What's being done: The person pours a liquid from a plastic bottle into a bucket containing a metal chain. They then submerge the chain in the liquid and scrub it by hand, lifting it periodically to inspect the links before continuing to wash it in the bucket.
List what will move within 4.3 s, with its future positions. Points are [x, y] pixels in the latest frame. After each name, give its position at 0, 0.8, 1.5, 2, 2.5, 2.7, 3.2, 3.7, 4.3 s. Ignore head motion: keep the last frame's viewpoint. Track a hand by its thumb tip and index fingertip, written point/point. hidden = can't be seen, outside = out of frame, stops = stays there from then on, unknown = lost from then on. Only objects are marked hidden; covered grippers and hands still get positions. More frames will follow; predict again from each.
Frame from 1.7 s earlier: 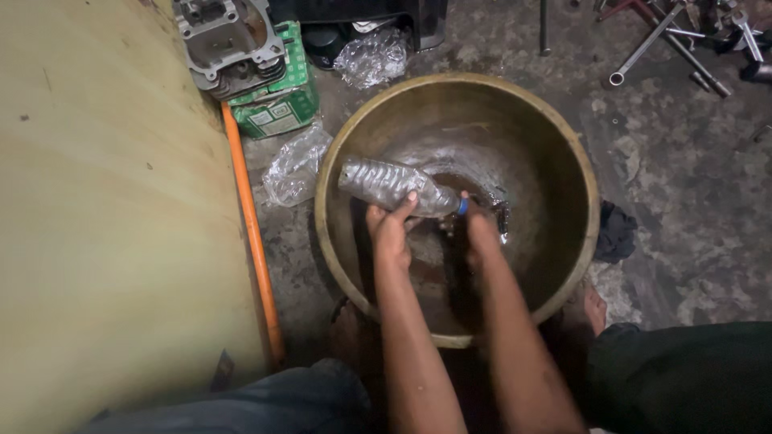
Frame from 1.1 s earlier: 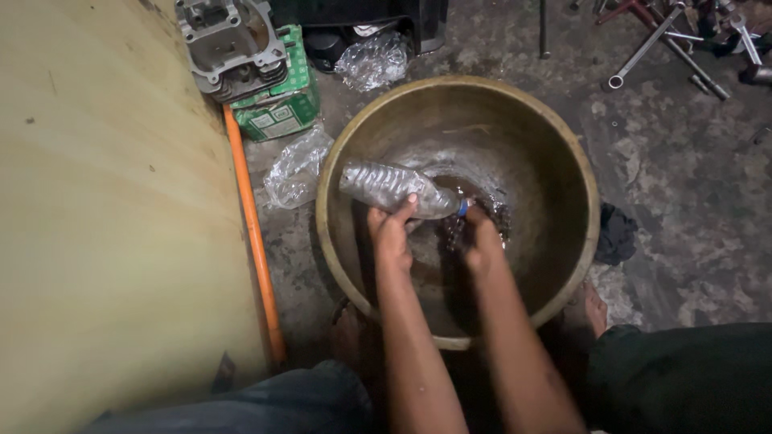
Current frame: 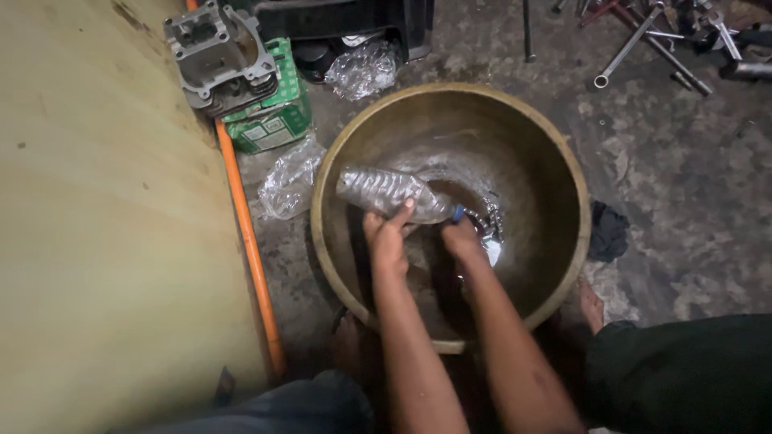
metal roller chain: [484, 225] [479, 227] [479, 222] [481, 228] [475, 223] [474, 224] [466, 216] [472, 219] [480, 223]
right hand: [445, 224]/[445, 214] [457, 197]/[436, 200] [459, 207]/[450, 199] [454, 205]/[443, 211] [459, 218]/[448, 211] [445, 220]/[438, 222] [462, 203]/[453, 203] [452, 203]/[442, 202] [461, 202]/[448, 214]

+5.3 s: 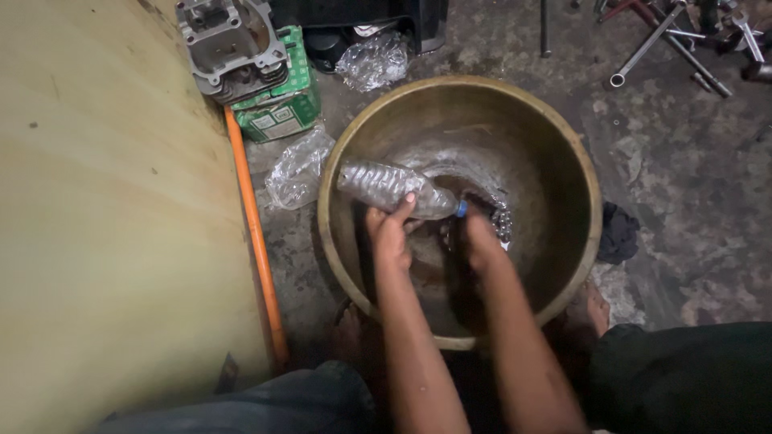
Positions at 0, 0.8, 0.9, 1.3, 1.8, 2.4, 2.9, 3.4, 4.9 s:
right hand: [461, 203]/[443, 210] [459, 200]/[450, 196] [457, 203]/[447, 201] [460, 196]/[448, 202] [450, 219]/[442, 207] [470, 195]/[458, 200] [460, 200]/[455, 191] [460, 193]/[452, 201] [466, 197]/[451, 199]

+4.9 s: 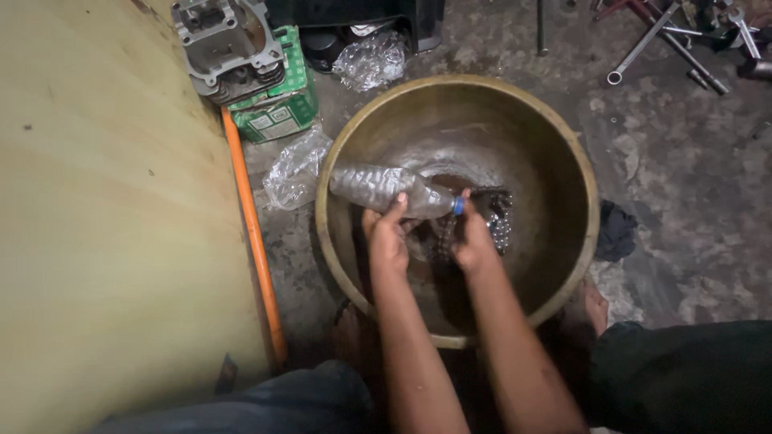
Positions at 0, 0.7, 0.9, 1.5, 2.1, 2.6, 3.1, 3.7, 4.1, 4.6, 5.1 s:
metal roller chain: [486, 217] [486, 206] [485, 200] [484, 211] [483, 205] [484, 209] [483, 208] [470, 213] [471, 218] [473, 222] [475, 229]
left hand: [404, 197]/[392, 186] [412, 200]/[397, 190] [418, 198]/[403, 188] [414, 199]/[398, 189] [409, 199]/[393, 189] [408, 200]/[395, 190] [407, 200]/[393, 190] [391, 192]/[388, 185] [375, 188]/[384, 184] [372, 190]/[386, 190] [368, 194]/[382, 190]
right hand: [462, 195]/[447, 197] [465, 193]/[458, 186] [463, 187]/[454, 186] [463, 199]/[450, 198] [464, 203]/[455, 195] [465, 197]/[453, 203] [456, 206]/[455, 217] [477, 198]/[476, 191] [481, 186]/[475, 183] [483, 186]/[482, 188] [479, 186]/[475, 176]

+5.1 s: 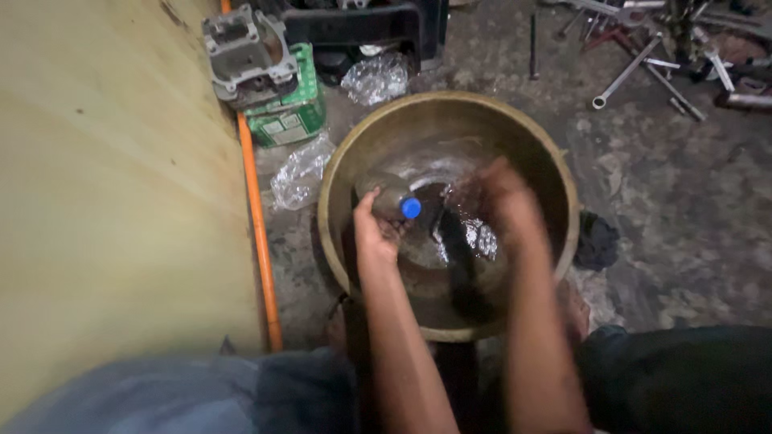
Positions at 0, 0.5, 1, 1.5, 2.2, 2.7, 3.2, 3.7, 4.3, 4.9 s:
metal roller chain: [469, 221] [470, 222] [470, 222] [470, 222] [470, 222] [463, 210] [453, 203] [464, 212] [463, 206] [472, 218]
right hand: [474, 185]/[471, 177] [507, 158]/[483, 144] [502, 157]/[511, 142] [479, 170]/[486, 152] [473, 185]/[479, 187] [461, 247]/[490, 199] [462, 219]/[470, 197] [441, 237]/[460, 215] [435, 240]/[469, 193] [470, 224]/[469, 208]

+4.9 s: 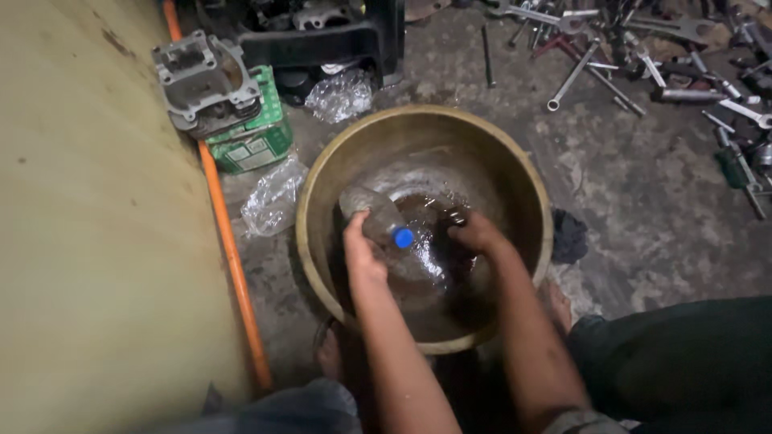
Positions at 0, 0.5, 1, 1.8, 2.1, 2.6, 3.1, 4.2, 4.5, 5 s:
clear plastic bottle with blue cap: [374, 216] [374, 210] [379, 211] [378, 210] [378, 211] [377, 214] [379, 213] [367, 170] [386, 163] [382, 162]
metal roller chain: [454, 229] [452, 217] [444, 223] [440, 210] [443, 216] [438, 209] stops
left hand: [365, 211]/[375, 209] [365, 205]/[372, 202] [370, 204]/[376, 204] [368, 202]/[376, 202] [367, 205]/[376, 208] [367, 206]/[378, 205] [369, 206]/[380, 204] [383, 176]/[367, 167] [406, 173]/[383, 164] [401, 171]/[383, 169]
right hand: [451, 232]/[449, 216] [432, 242]/[462, 204] [440, 237]/[445, 220] [420, 238]/[453, 203] [430, 234]/[445, 226] [432, 230]/[459, 207] [450, 216]/[438, 215] [483, 188]/[441, 191] stops

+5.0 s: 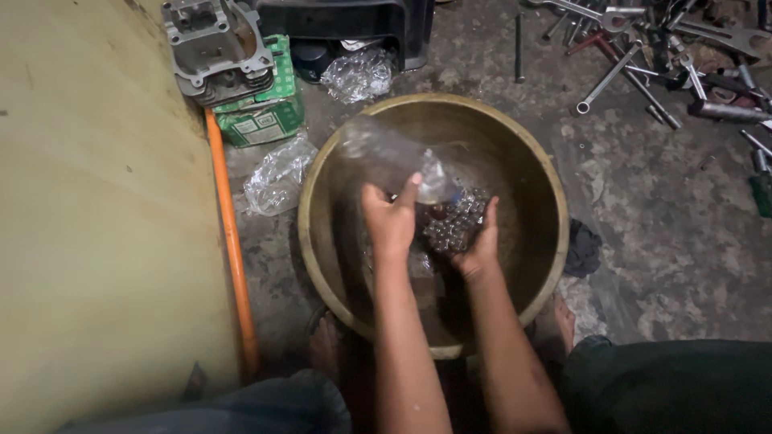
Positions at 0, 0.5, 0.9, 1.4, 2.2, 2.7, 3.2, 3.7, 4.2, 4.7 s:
clear plastic bottle with blue cap: [398, 162] [408, 164] [420, 160] [410, 164] [408, 162] [393, 166] [377, 173] [386, 164] [398, 166] [410, 170]
left hand: [417, 174]/[398, 169] [426, 176]/[406, 175] [439, 172]/[418, 161] [427, 181]/[411, 169] [423, 176]/[399, 164] [410, 173]/[389, 169] [389, 173]/[373, 174] [401, 171]/[378, 165] [408, 168]/[392, 163] [414, 179]/[397, 165]
right hand: [499, 196]/[452, 194] [502, 196]/[456, 191] [501, 196]/[455, 192] [507, 196]/[461, 190] [504, 201]/[460, 196] [485, 196]/[443, 197] [482, 196]/[443, 200] [471, 194]/[433, 200] [475, 196]/[437, 200] [480, 196]/[443, 197]

